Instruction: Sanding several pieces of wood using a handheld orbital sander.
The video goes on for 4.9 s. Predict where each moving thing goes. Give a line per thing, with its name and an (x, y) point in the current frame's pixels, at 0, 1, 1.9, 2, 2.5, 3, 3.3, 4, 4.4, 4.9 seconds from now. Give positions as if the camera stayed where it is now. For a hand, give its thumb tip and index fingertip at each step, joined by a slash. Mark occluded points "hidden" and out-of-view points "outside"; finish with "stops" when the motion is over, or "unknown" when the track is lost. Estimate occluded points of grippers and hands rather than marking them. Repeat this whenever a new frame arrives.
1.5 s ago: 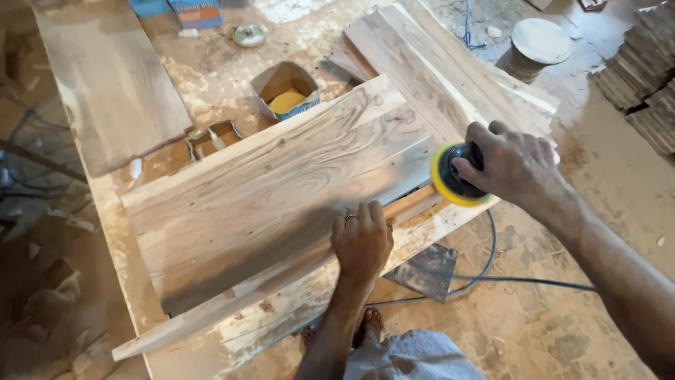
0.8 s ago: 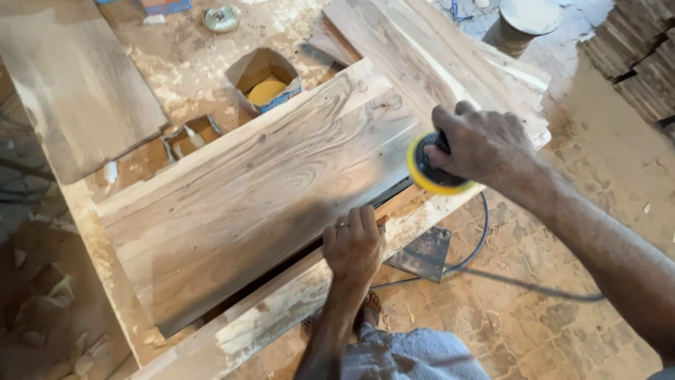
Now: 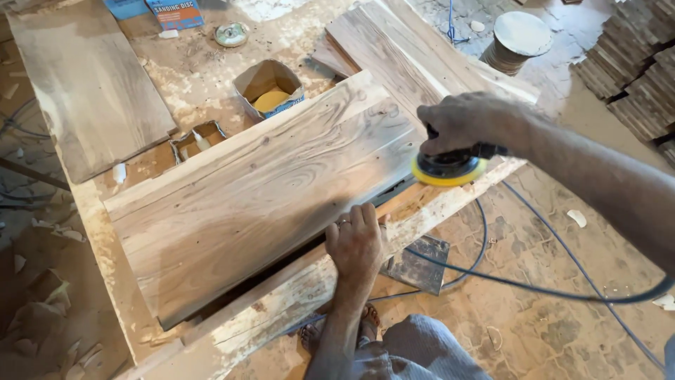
black orbital sander with yellow pad and air hose: (449, 158) (528, 211) (370, 228) (390, 217) (294, 264) (261, 279) (312, 254) (302, 259) (413, 178) (262, 264)
wooden board with notched corners: (311, 266) (333, 264) (309, 263) (308, 262) (313, 260) (308, 259) (327, 252) (328, 249) (326, 249) (325, 236)
left hand: (384, 214)/(365, 218) (312, 276)/(280, 268) (248, 297)/(217, 308) (243, 302)/(220, 305) (248, 290)/(221, 302) (238, 288)/(218, 296) (230, 295)/(221, 293) (251, 288)/(221, 297) (252, 292)/(222, 297) (241, 287)/(206, 286)
right hand: (425, 155)/(437, 135) (524, 239)/(579, 182) (375, 246)/(378, 206) (390, 234)/(391, 197) (296, 283)/(295, 240) (272, 294)/(261, 253) (316, 275)/(313, 235) (300, 285)/(290, 227) (388, 181)/(392, 154) (272, 308)/(261, 268)

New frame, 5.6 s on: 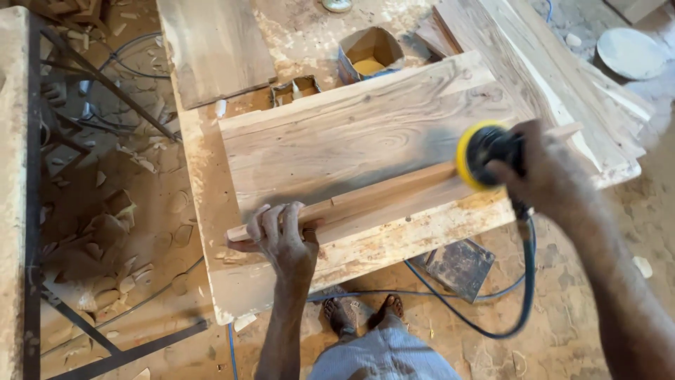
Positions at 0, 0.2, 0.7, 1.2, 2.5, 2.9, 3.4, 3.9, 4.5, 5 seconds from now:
black orbital sander with yellow pad and air hose: (494, 156) (398, 178) (279, 217) (263, 207) (325, 236) (521, 313) (600, 332) (537, 302) (524, 290) (589, 297)
wooden board with notched corners: (401, 196) (414, 178) (426, 188) (411, 190) (436, 208) (417, 220) (408, 225) (464, 257) (453, 275) (452, 269)
left hand: (318, 214)/(302, 206) (311, 210)/(292, 205) (302, 217)/(284, 208) (302, 218)/(281, 198) (272, 246)/(271, 232) (351, 248)/(342, 224) (491, 211)/(479, 193) (472, 268)/(467, 253) (448, 278)/(446, 267) (453, 284)/(453, 270)
right hand: (484, 167)/(515, 134) (406, 195)/(423, 152) (285, 227)/(269, 180) (265, 233)/(264, 194) (333, 274)/(332, 233) (506, 337)/(562, 305) (596, 346)/(645, 348) (561, 301)/(550, 293) (536, 281)/(526, 276) (602, 294)/(588, 276)

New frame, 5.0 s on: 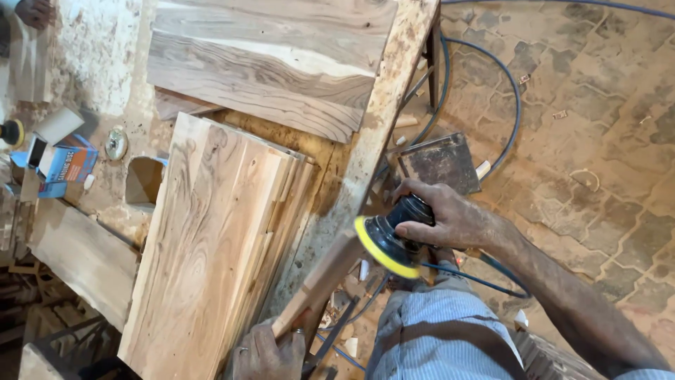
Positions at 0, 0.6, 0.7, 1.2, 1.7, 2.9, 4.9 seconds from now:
black orbital sander with yellow pad and air hose: (397, 236) (401, 201) (386, 203) (381, 226) (393, 206) (392, 210) hidden
wooden board with notched corners: (285, 322) (278, 313) (277, 313) (273, 322) (261, 333) (237, 365) outside
left hand: (298, 328)/(281, 327) (282, 308)/(269, 314) (279, 308)/(267, 315) (289, 304)/(267, 318) (284, 311)/(267, 315) (272, 316)/(251, 320) outside
right hand: (396, 232)/(396, 203) (410, 191)/(413, 174) (393, 183)/(396, 173) (377, 212)/(376, 189) (394, 187)/(393, 178) (402, 205)/(417, 192) unknown

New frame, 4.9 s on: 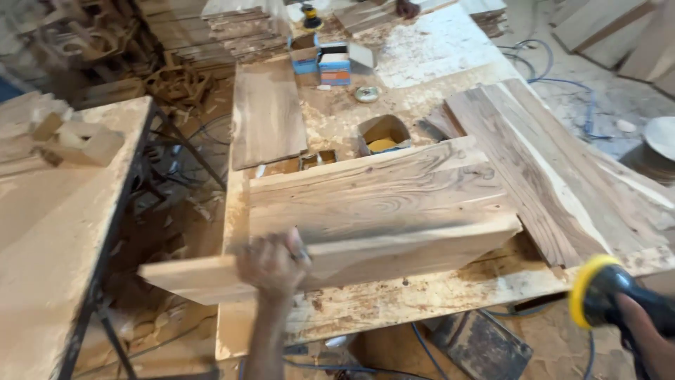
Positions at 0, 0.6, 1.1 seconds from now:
black orbital sander with yellow pad and air hose: hidden (451, 217) (399, 212)
wooden board with notched corners: (337, 264) (309, 263) (300, 253)
left hand: (289, 234)/(282, 247) (275, 238)/(277, 243) (268, 237)/(279, 257)

